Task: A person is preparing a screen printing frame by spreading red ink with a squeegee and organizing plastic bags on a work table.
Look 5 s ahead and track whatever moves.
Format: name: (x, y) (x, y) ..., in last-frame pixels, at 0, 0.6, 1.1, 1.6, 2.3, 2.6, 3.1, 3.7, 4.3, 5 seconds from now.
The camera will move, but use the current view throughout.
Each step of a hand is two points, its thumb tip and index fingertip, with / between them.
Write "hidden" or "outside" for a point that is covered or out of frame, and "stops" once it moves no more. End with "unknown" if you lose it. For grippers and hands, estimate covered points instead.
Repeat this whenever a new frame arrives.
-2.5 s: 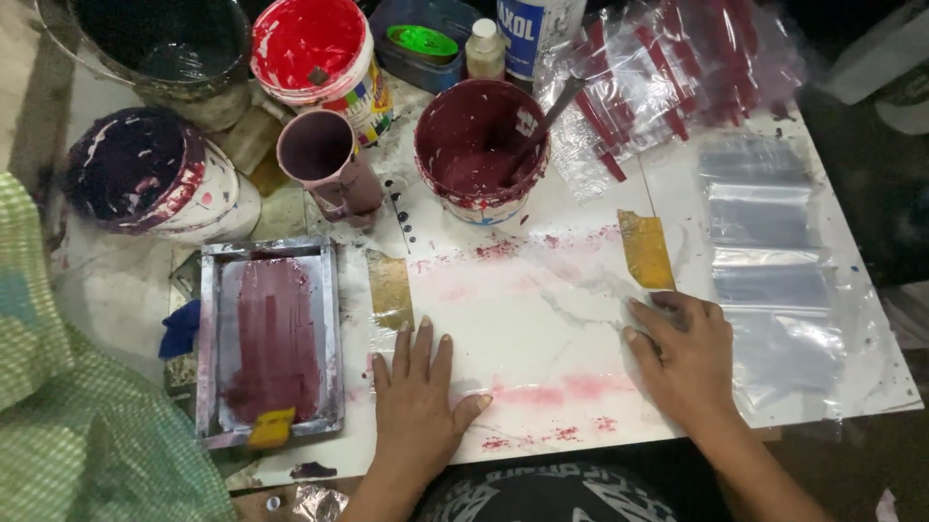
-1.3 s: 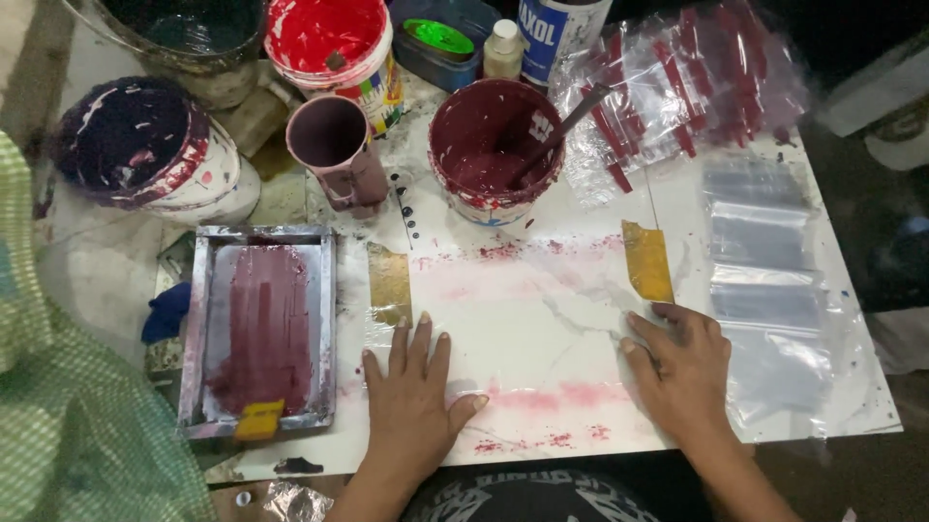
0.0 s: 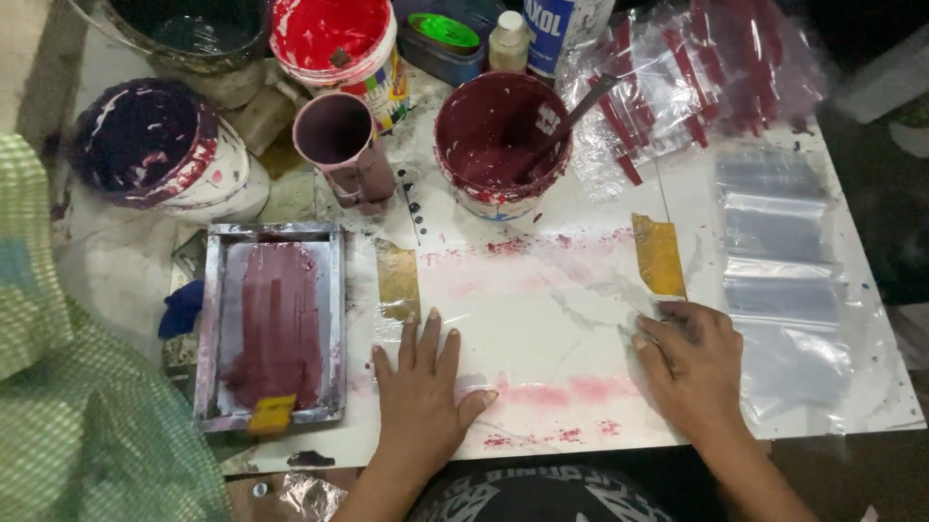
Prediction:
metal screen printing frame with red ink: (270, 326) (270, 326) (270, 326) (270, 326) (270, 326) (270, 326) (270, 326) (281, 315) (396, 356) (580, 323)
left hand: (491, 391)/(454, 335) (491, 392)/(453, 335) (490, 393)/(452, 334) (489, 395)/(454, 339) (490, 398)/(454, 341) (466, 390)/(433, 347) (220, 362)/(176, 358) (223, 367)/(217, 371) (332, 414)/(320, 425) (524, 367)/(506, 371)
right hand: (641, 339)/(639, 323) (643, 335)/(644, 323) (643, 338)/(641, 320) (646, 342)/(646, 328) (645, 342)/(644, 340) (650, 337)/(647, 335) (628, 345)/(643, 347) (458, 401)/(451, 376) (517, 424)/(504, 386) (678, 393)/(673, 362)

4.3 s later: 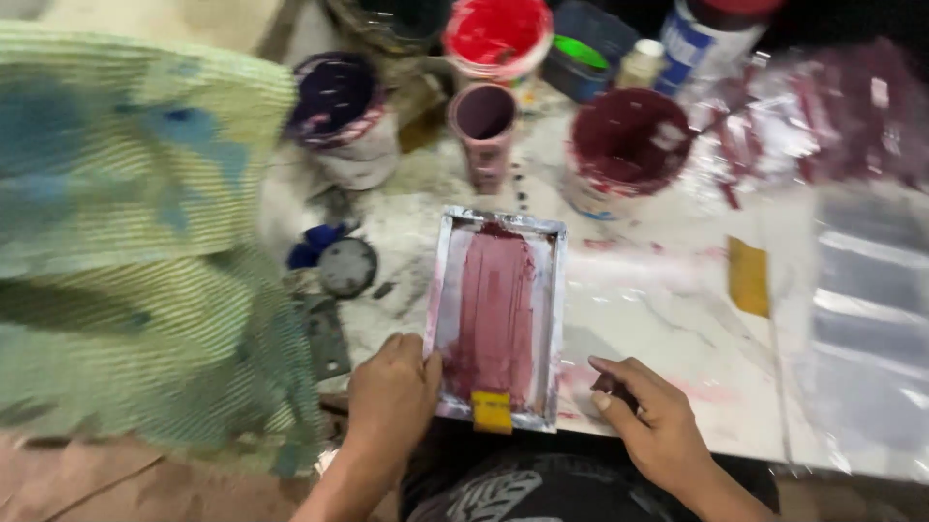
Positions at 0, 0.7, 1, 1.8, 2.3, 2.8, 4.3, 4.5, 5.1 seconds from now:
metal screen printing frame with red ink: (495, 318) (661, 328) (660, 319) (659, 323) (665, 326) (668, 331) stops
left hand: (432, 355)/(420, 362) (601, 356)/(584, 357) (601, 355)/(581, 362) (601, 356)/(580, 365) (607, 360)/(586, 368) (609, 368)/(591, 375) (602, 371)/(585, 375) stops
right hand: (601, 395)/(589, 362) (757, 401)/(754, 375) (751, 408)/(749, 379) (754, 409)/(750, 387) (758, 427)/(753, 406) (753, 439)/(755, 417) (750, 442)/(749, 419) stops

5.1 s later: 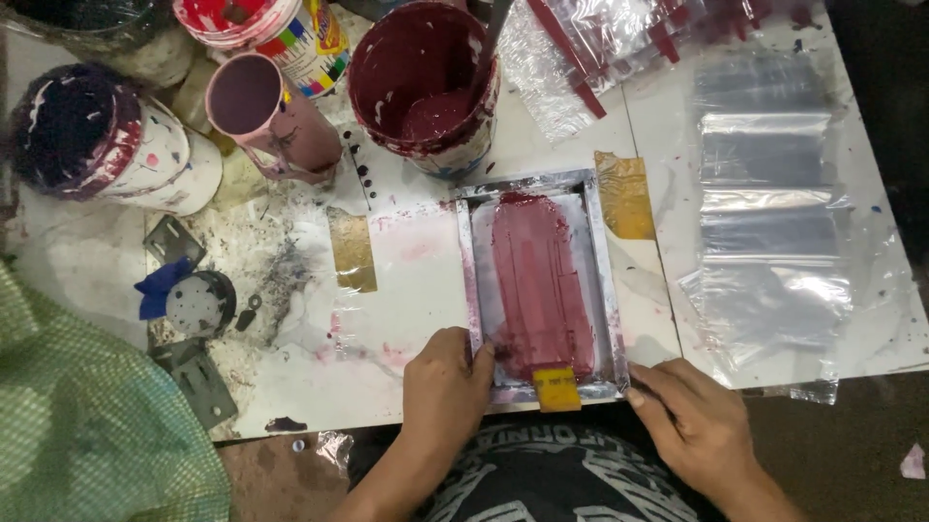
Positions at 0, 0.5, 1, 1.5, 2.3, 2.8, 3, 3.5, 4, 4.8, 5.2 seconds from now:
small yellow squeegee: (556, 389) (556, 389) (556, 389) (556, 389) (556, 389) (556, 389) (556, 389) (556, 389) (556, 389) (533, 196) (514, 213)
left hand: (486, 346)/(465, 363) (485, 348)/(468, 359) (486, 347)/(467, 356) (486, 347)/(466, 365) (494, 350)/(460, 298) (496, 348)/(472, 293) (511, 352)/(477, 304) (507, 399)/(478, 303) (507, 404)/(474, 308) (505, 400)/(482, 293) (498, 398)/(480, 302)
right hand: (633, 393)/(632, 369) (633, 392)/(631, 368) (634, 392)/(631, 367) (631, 390)/(631, 367) (626, 388)/(626, 341) (628, 385)/(621, 341) (622, 382)/(618, 342) (609, 369)/(612, 345) (602, 396)/(604, 363) (550, 195)/(540, 193) (516, 216)/(525, 217)

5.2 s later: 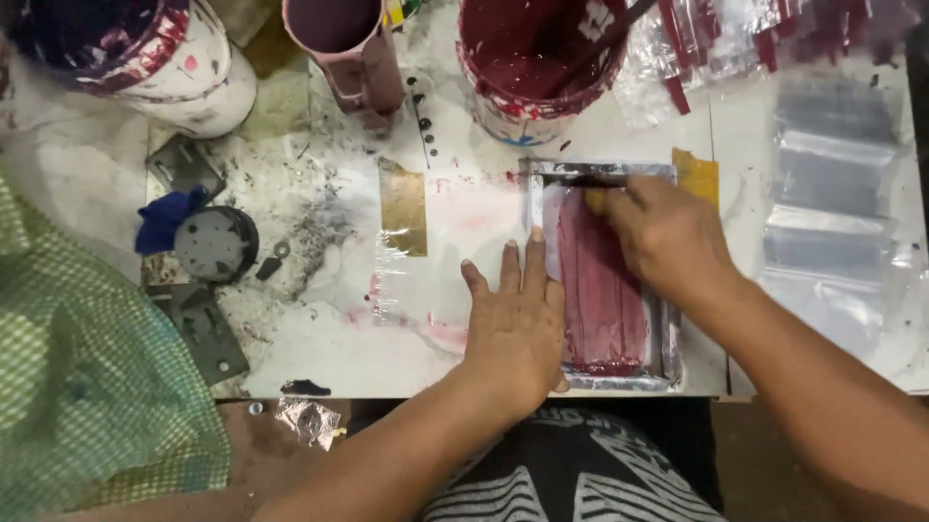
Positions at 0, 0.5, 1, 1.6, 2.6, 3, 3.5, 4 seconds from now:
small yellow squeegee: (602, 200) (600, 359) (614, 205) (600, 213) (610, 196) (604, 203) (598, 203) (620, 268)
right hand: (607, 204)/(611, 206) (627, 376)/(606, 366) (625, 209)/(610, 203) (611, 215)/(607, 201) (613, 201)/(615, 195) (613, 203)/(611, 200) (605, 207)/(601, 207) (627, 271)/(619, 257)

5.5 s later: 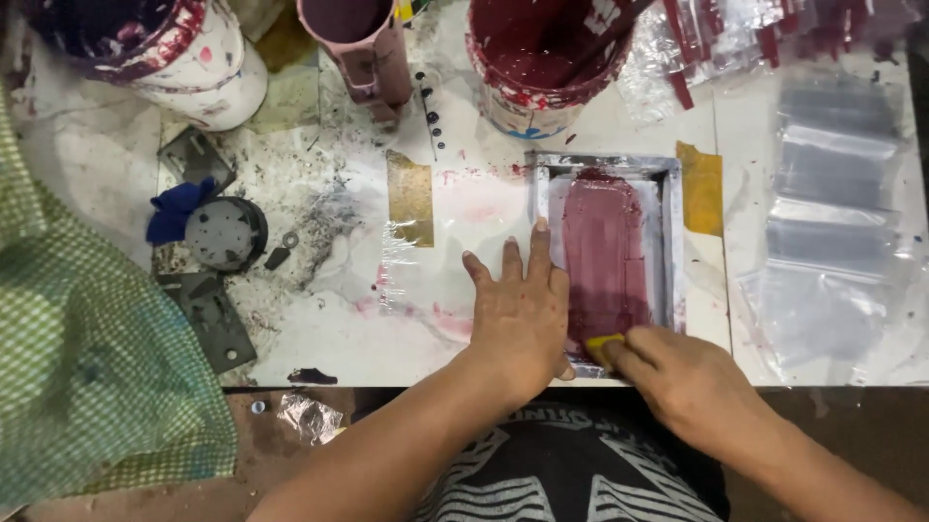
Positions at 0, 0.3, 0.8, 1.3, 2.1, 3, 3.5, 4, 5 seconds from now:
metal screen printing frame with red ink: (605, 264) (608, 266) (609, 267) (607, 270) (607, 267) (606, 262) (607, 267) (615, 273) (626, 264)
small yellow squeegee: (604, 347) (622, 201) (604, 201) (597, 189) (608, 197) (597, 279) (612, 366) (542, 371) (542, 371)
left hand: (574, 375)/(554, 270) (565, 377)/(551, 281) (562, 377)/(550, 279) (569, 377)/(553, 272) (565, 376)/(549, 281) (572, 372)/(554, 266) (575, 375)/(549, 277) (555, 300)/(536, 240) (563, 263)/(534, 277)
right hand: (631, 366)/(613, 349) (628, 207)/(634, 196) (611, 207)/(610, 195) (615, 194)/(608, 184) (619, 201)/(617, 194) (617, 298)/(603, 272) (629, 383)/(614, 357) (724, 345)/(721, 311) (701, 263)/(709, 282)

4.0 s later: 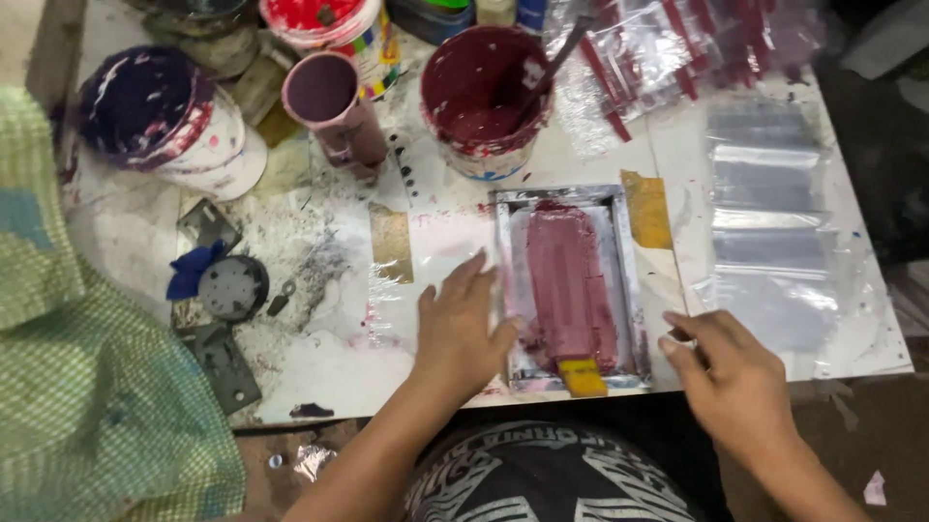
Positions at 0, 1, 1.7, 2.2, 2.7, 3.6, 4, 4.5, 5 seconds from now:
metal screen printing frame with red ink: (568, 290) (576, 280) (576, 282) (483, 297) (485, 294) stops
left hand: (515, 319)/(497, 267) (523, 285)/(499, 301) (509, 289)/(500, 305) (418, 311)/(404, 326) (421, 307)/(410, 319) (434, 301)/(422, 313) stops
right hand: (673, 346)/(669, 316) (651, 275)/(664, 292) (657, 278)/(664, 290) (657, 276)/(664, 289) (652, 326)/(637, 302) stops

